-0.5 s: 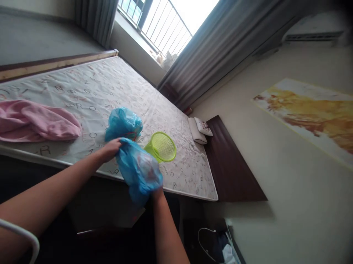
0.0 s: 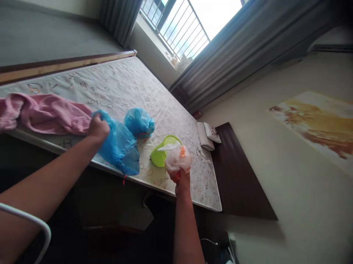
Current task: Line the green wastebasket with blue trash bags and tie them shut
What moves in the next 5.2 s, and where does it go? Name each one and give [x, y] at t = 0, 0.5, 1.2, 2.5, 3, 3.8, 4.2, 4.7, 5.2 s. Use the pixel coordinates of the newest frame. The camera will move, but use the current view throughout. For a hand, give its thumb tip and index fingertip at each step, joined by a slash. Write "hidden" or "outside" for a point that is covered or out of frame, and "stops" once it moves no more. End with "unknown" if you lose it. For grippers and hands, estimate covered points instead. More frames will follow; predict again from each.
blue drawstring trash bag: [119, 145] [125, 151] [134, 158] [127, 160] stops
light blue drawstring trash bag: [139, 122] [139, 122] [139, 122] [142, 137] [139, 136] stops

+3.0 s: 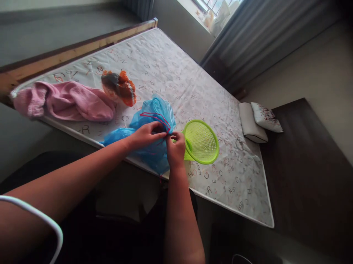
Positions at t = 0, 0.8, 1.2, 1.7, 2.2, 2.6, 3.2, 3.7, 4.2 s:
left hand: [166, 134]/[165, 131] [164, 138]/[157, 141] [165, 137]/[160, 140] [161, 134]/[154, 138] [165, 140]/[161, 141] [164, 143]/[161, 144] [158, 132]/[158, 134] [156, 130]/[154, 134] [130, 107]/[133, 107]
right hand: [168, 134]/[170, 134] [166, 139]/[166, 141] [168, 139]/[167, 138] [176, 142]/[175, 138] [169, 137]/[171, 134] [170, 139]/[175, 135] [193, 138]/[187, 136] [196, 138]/[184, 131] [189, 137]/[179, 136]

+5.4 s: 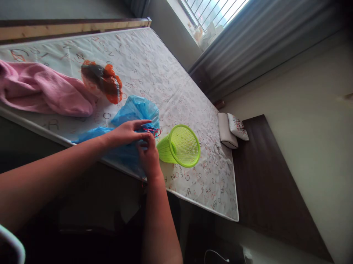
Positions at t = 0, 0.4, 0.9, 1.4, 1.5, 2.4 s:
left hand: [151, 135]/[152, 122] [151, 131]/[152, 126] [149, 127]/[151, 127] [135, 115]/[137, 122] [133, 113]/[136, 121] [149, 133]/[149, 132]
right hand: [136, 146]/[146, 131] [140, 145]/[142, 137] [141, 145]/[141, 144] [142, 144]/[141, 141] [139, 145]/[139, 141] [146, 141]/[144, 145]

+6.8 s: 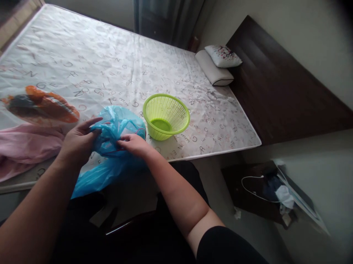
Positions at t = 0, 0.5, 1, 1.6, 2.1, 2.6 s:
left hand: [106, 130]/[102, 118] [91, 133]/[81, 113] [115, 132]/[114, 133] [72, 127]/[71, 126] [112, 135]/[116, 132] [120, 136]/[120, 134]
right hand: [116, 142]/[117, 145] [139, 117]/[138, 126] [125, 122]/[127, 130] [149, 115]/[146, 119] [133, 117]/[133, 125] [127, 121]/[130, 128]

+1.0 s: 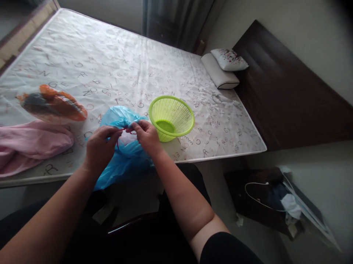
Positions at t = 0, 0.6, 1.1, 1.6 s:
left hand: [121, 132]/[120, 132] [81, 126]/[80, 124] [119, 135]/[123, 132] [126, 135]/[126, 134]
right hand: [132, 122]/[134, 130] [155, 116]/[152, 120] [140, 117]/[140, 125] [134, 121]/[136, 128]

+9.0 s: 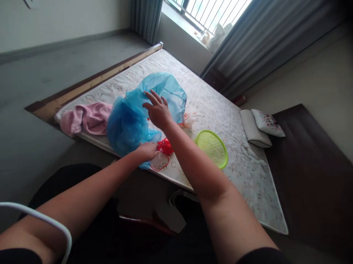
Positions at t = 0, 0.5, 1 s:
light blue drawstring trash bag: [163, 97] [157, 111] [157, 111]
left hand: [160, 152]/[158, 148] [161, 157]/[160, 151] [146, 131]/[149, 129]
right hand: [153, 107]/[145, 107] [180, 124]/[179, 122] [162, 144]/[162, 143]

